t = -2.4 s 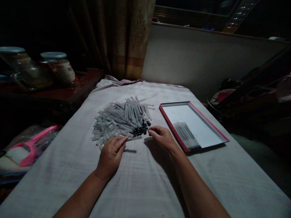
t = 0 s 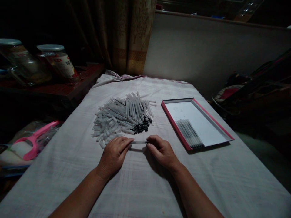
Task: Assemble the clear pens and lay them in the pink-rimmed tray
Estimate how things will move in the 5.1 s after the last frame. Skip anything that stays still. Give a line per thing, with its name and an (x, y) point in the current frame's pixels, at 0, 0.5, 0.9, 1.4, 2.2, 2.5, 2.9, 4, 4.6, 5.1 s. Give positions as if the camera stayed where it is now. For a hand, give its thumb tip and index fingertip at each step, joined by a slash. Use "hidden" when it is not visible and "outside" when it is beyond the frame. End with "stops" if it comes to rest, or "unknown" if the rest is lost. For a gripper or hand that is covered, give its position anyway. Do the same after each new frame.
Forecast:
clear pen: (139, 142) (139, 142) (140, 144) (140, 143) (146, 144) (146, 144) (146, 148) (136, 155) (196, 120) (193, 131)
clear pen cap: hidden hidden hidden hidden hidden hidden (126, 144) (124, 155) hidden hidden
left hand: (129, 145)/(134, 140) (129, 145)/(134, 141) (130, 146)/(136, 141) (130, 146)/(136, 141) (119, 136)/(121, 132) (121, 138)/(123, 134) (123, 149)/(126, 144) (129, 158)/(127, 155) (117, 147)/(119, 137) (118, 147)/(119, 140)
right hand: (148, 144)/(146, 142) (148, 145)/(146, 145) (149, 144)/(149, 150) (149, 142)/(147, 146) (156, 147)/(152, 147) (156, 147)/(152, 146) (158, 150)/(153, 148) (146, 157)/(142, 156) (200, 126)/(197, 125) (199, 134)/(196, 134)

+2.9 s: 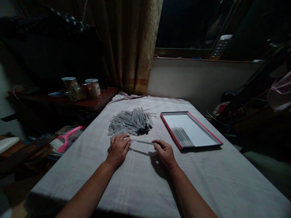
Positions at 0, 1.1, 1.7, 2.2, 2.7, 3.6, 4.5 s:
clear pen: (145, 142) (138, 148) (188, 127) (189, 137) hidden hidden hidden
clear pen cap: (131, 140) (130, 146) hidden hidden hidden hidden hidden
left hand: (129, 143)/(131, 140) (133, 147)/(132, 148) (126, 137)/(127, 135) (126, 137)/(127, 136) (131, 133)/(131, 135) (135, 138)/(135, 140) (129, 134)/(127, 134)
right hand: (155, 143)/(151, 143) (146, 150)/(143, 151) (190, 131)/(190, 132) (194, 140)/(191, 141) (170, 126)/(169, 126) (155, 124)/(155, 124) (147, 128)/(147, 128)

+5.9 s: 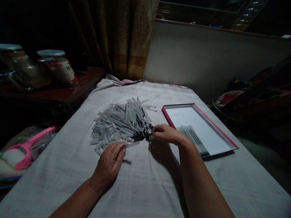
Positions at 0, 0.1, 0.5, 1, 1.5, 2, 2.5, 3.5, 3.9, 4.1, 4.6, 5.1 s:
clear pen: (129, 145) (129, 143) (127, 143) (127, 142) (126, 143) (126, 143) (125, 139) (130, 147) (136, 150) (136, 150) stops
black ink refill: (151, 127) (153, 124) (148, 121) (150, 120) (144, 125) (143, 126) (134, 130) hidden hidden hidden hidden hidden
black pen end plug: hidden hidden hidden hidden hidden hidden hidden (147, 139) (147, 150) (146, 150) hidden hidden
left hand: (124, 150)/(127, 145) (123, 149)/(127, 143) (123, 149)/(127, 143) (123, 149)/(126, 143) (123, 149)/(127, 143) (124, 149)/(127, 144) (119, 148)/(125, 144) (126, 151)/(130, 145) (128, 154)/(132, 148) stops
right hand: (155, 137)/(153, 138) (153, 135)/(153, 135) (137, 137)/(137, 134) (138, 134)/(138, 132) (133, 139)/(133, 137) (133, 140)/(130, 139) (139, 136)/(134, 132) (147, 144)/(145, 144) (147, 151)/(145, 149) stops

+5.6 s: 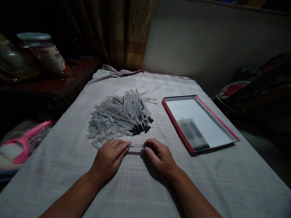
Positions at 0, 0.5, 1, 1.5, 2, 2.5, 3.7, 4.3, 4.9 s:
clear pen: (136, 146) (136, 145) (135, 145) (136, 146) (136, 147) (137, 147) (158, 140) (157, 145) (157, 144)
left hand: (127, 149)/(131, 144) (127, 149)/(131, 144) (127, 149)/(131, 144) (127, 149)/(131, 145) (128, 150)/(132, 145) (128, 150)/(132, 146) (128, 147)/(127, 146) (118, 140)/(119, 136) (132, 139)/(133, 134)
right hand: (146, 148)/(143, 147) (146, 148)/(143, 144) (146, 148)/(143, 146) (146, 148)/(142, 147) (146, 147)/(144, 151) (146, 148)/(146, 156) (166, 147)/(164, 145) (165, 149)/(161, 145) (164, 149)/(159, 142)

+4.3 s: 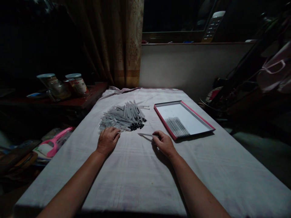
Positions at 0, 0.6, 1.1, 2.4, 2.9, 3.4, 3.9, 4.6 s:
clear pen: (148, 135) (147, 134) (143, 135) (141, 141) (141, 142) (171, 116) (184, 126) hidden
clear pen cap: hidden (128, 127) (126, 131) (133, 141) (133, 142) hidden hidden hidden
left hand: (120, 133)/(121, 131) (129, 130)/(130, 128) (128, 131)/(126, 129) (137, 143)/(136, 142) (137, 144)/(137, 143) (135, 141)/(135, 133) (136, 141)/(135, 137) (129, 135)/(131, 134)
right hand: (153, 136)/(152, 136) (152, 135)/(150, 134) (149, 138)/(146, 136) (148, 144)/(146, 146) (148, 144)/(144, 144) (175, 122)/(173, 121) (188, 128)/(185, 127) (181, 120)/(179, 120)

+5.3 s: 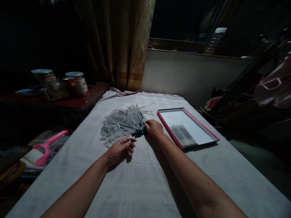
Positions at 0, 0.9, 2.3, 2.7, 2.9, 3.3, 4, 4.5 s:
clear pen: hidden (137, 139) (131, 138) (132, 139) (132, 139) (133, 139) (133, 140) (138, 141)
left hand: (133, 142)/(135, 141) (131, 143)/(133, 137) (128, 141)/(131, 137) (128, 141)/(131, 137) (129, 142)/(132, 138) (130, 143)/(133, 138) (130, 143)/(133, 139) (132, 145)/(135, 141)
right hand: (145, 123)/(145, 124) (144, 140)/(142, 142) (163, 126)/(163, 128) (163, 127)/(162, 128) (164, 126)/(163, 128) (146, 137)/(143, 135) (148, 136)/(146, 134) (145, 140)/(144, 139)

